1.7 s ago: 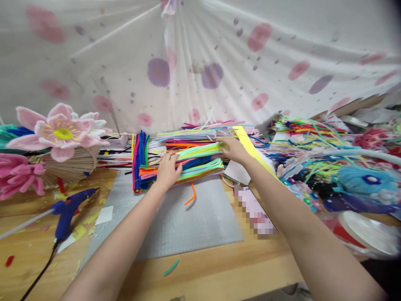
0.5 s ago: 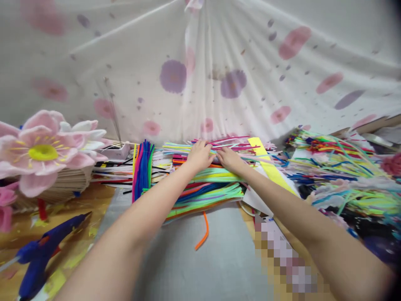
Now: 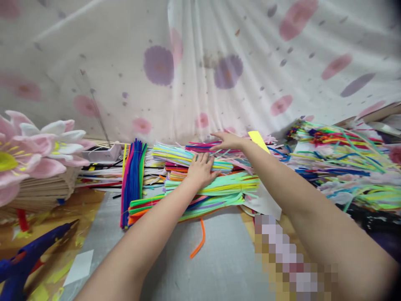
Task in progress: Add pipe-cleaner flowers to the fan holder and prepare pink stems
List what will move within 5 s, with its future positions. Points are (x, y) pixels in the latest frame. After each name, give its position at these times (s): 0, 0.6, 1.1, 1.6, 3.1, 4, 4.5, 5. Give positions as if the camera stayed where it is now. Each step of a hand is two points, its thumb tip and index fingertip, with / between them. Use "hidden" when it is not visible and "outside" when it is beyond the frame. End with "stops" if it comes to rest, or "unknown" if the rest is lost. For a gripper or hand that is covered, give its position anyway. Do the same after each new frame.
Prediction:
small bunch of pink and blue pipe cleaners: (226, 144) (214, 112) (207, 137) (222, 181) (208, 210) (200, 232) (201, 249) (204, 258)
bunch of magenta pipe cleaners: hidden (201, 108) (194, 135) (230, 205) (205, 226) (195, 251) (193, 271) (178, 264)
left hand: (221, 171)/(213, 156) (218, 169)/(212, 155) (213, 167)/(210, 152) (210, 230)/(210, 225) (175, 215)/(173, 225) (185, 245)/(184, 236) (186, 266)/(180, 268) (176, 262)/(171, 260)
right hand: (212, 150)/(210, 136) (213, 115)/(211, 112) (204, 143)/(205, 145) (201, 155)/(208, 162) (218, 188)/(215, 194) (201, 228)/(201, 216) (197, 228)/(199, 225) (200, 223)/(203, 222)

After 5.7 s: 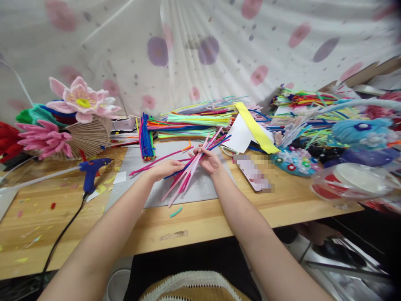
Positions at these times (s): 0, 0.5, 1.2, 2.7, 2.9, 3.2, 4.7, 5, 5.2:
small bunch of pink and blue pipe cleaners: (194, 164) (194, 171) (200, 162) (198, 169) (204, 165) (222, 135) (229, 176) hidden hidden
bunch of magenta pipe cleaners: (160, 161) (170, 159) (153, 162) stops
single magenta pipe cleaner: hidden hidden (191, 170) (176, 163) (164, 164) (153, 174) hidden hidden hidden
left hand: (188, 168)/(190, 171) (175, 158)/(177, 163) (171, 161)/(172, 161) (175, 158)/(172, 165) (159, 164)/(155, 170) (145, 180)/(142, 182) (189, 145)/(191, 144) (155, 139)/(138, 133) (154, 145)/(144, 140)
right hand: (200, 148)/(202, 145) (191, 159)/(191, 155) (203, 146)/(205, 143) (190, 153)/(194, 155) (198, 146)/(201, 149) (217, 122)/(219, 121) (200, 145)/(200, 141) (184, 146)/(183, 139) (183, 141)/(179, 139)

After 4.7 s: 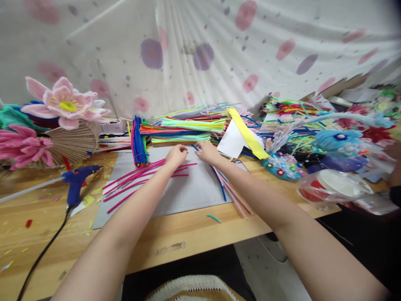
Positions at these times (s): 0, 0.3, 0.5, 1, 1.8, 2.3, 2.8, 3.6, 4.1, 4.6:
rainbow pipe-cleaner bundle, mostly blue, red and orange: (138, 140) (137, 136) (137, 137) (133, 129) (166, 151) (166, 155) (168, 155) (169, 153) (177, 146) (190, 140)
single magenta pipe cleaner: hidden hidden hidden hidden hidden (163, 157) (162, 158) (159, 158) (154, 153) (148, 169)
left hand: (184, 151)/(186, 150) (149, 145)/(130, 138) (147, 151)/(137, 145) (136, 145)/(135, 138) (162, 156)/(159, 158) (170, 157)/(164, 160) (166, 158)/(165, 160) (163, 158)/(159, 161) (156, 148)/(158, 147) (149, 168)/(146, 165)
right hand: (196, 151)/(195, 147) (179, 151)/(177, 144) (178, 146)/(173, 144) (175, 138)/(173, 138) (159, 153)/(162, 150) (161, 150)/(160, 148) (162, 158)/(163, 151) (165, 162)/(165, 148) (174, 152)/(177, 141) (188, 138)/(187, 140)

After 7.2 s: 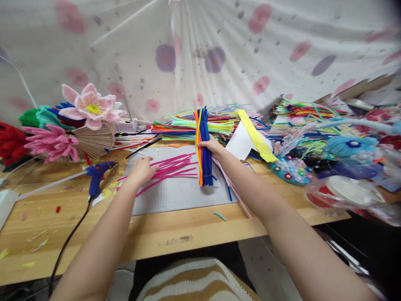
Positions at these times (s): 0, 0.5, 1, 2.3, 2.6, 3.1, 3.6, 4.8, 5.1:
rainbow pipe-cleaner bundle, mostly blue, red and orange: (204, 147) (192, 153) (195, 149) (206, 137) (201, 141) (189, 159) (187, 162) (185, 165) (184, 165)
single magenta pipe cleaner: hidden (187, 155) (183, 154) (164, 150) hidden hidden hidden hidden hidden
left hand: (161, 166)/(158, 162) (192, 165)/(190, 167) (185, 156)/(184, 158) (161, 151)/(159, 159) (167, 157)/(164, 153) (198, 167)/(192, 160) (180, 169)/(183, 164) (180, 167)/(181, 161) (177, 168)/(179, 163)
right hand: (198, 145)/(200, 136) (185, 151)/(190, 142) (188, 149)/(190, 138) (200, 138)/(205, 123) (202, 137)/(193, 133) (186, 154)/(186, 143) (193, 158)/(189, 148) (194, 160)/(189, 153) (194, 161)/(188, 153)

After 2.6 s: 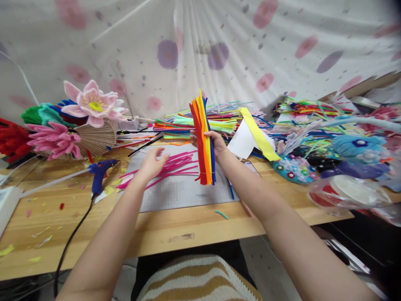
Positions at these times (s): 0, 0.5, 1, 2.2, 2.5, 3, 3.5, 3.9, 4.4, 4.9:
rainbow pipe-cleaner bundle, mostly blue, red and orange: (204, 139) (191, 157) (189, 160) (188, 163) (187, 163) (185, 162) (178, 162) (167, 160) (158, 162) (177, 169)
small bunch of pink and blue pipe cleaners: (232, 187) (232, 187) (232, 187) (232, 187) (232, 187) (232, 187) (232, 187) (235, 179) (235, 174) (228, 168)
left hand: (169, 155)/(166, 151) (200, 165)/(194, 159) (183, 167)/(186, 162) (182, 165)/(183, 160) (179, 166)/(181, 161) (195, 167)/(187, 155) (179, 164)/(186, 160) (172, 157)/(174, 155) (164, 161)/(166, 157) (184, 169)/(184, 167)
right hand: (204, 135)/(195, 131) (188, 152)/(189, 141) (195, 156)/(191, 146) (196, 159)/(191, 151) (197, 159)/(190, 152) (188, 152)/(184, 143) (210, 151)/(209, 149) (219, 165)/(220, 156) (218, 160)/(218, 156) (210, 154)/(211, 155)

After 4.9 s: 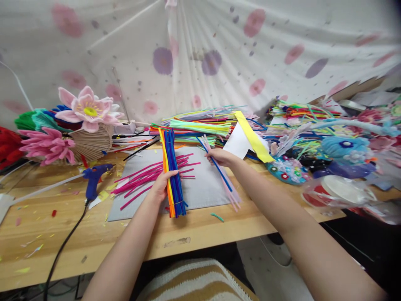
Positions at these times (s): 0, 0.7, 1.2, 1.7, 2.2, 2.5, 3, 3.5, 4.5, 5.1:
rainbow pipe-cleaner bundle, mostly blue, red and orange: (172, 172) (193, 138) (205, 139) (211, 130) (192, 96) (196, 102) (196, 108) stops
rainbow pipe-cleaner bundle, green, orange, pink and blue: hidden hidden hidden hidden (187, 128) (187, 128) (187, 128) (180, 131) (181, 139) (188, 151)
pastel green and yellow pipe-cleaner bundle: (199, 126) (199, 126) (199, 126) (199, 126) (199, 126) (204, 107) (202, 116) (199, 111) (199, 124) (200, 133)
small bunch of pink and blue pipe cleaners: (219, 171) (204, 137) (216, 130) (226, 125) (204, 97) (209, 105) (209, 108) hidden hidden hidden
left hand: (179, 172)/(180, 171) (204, 158)/(194, 138) (212, 166)/(205, 152) (199, 151)/(200, 142) (183, 110)/(182, 103) (189, 109)/(191, 102) (191, 116)/(188, 104) (182, 140)/(183, 129) (176, 143)/(188, 142) (175, 154)/(177, 139)
right hand: (205, 157)/(206, 158) (184, 134)/(193, 122) (197, 146)/(202, 139) (207, 128)/(207, 129) (202, 140)/(201, 137) (205, 134)/(204, 124) (209, 136)/(207, 128) (211, 120)/(210, 114) (204, 134)/(205, 136) (186, 159)/(180, 152)

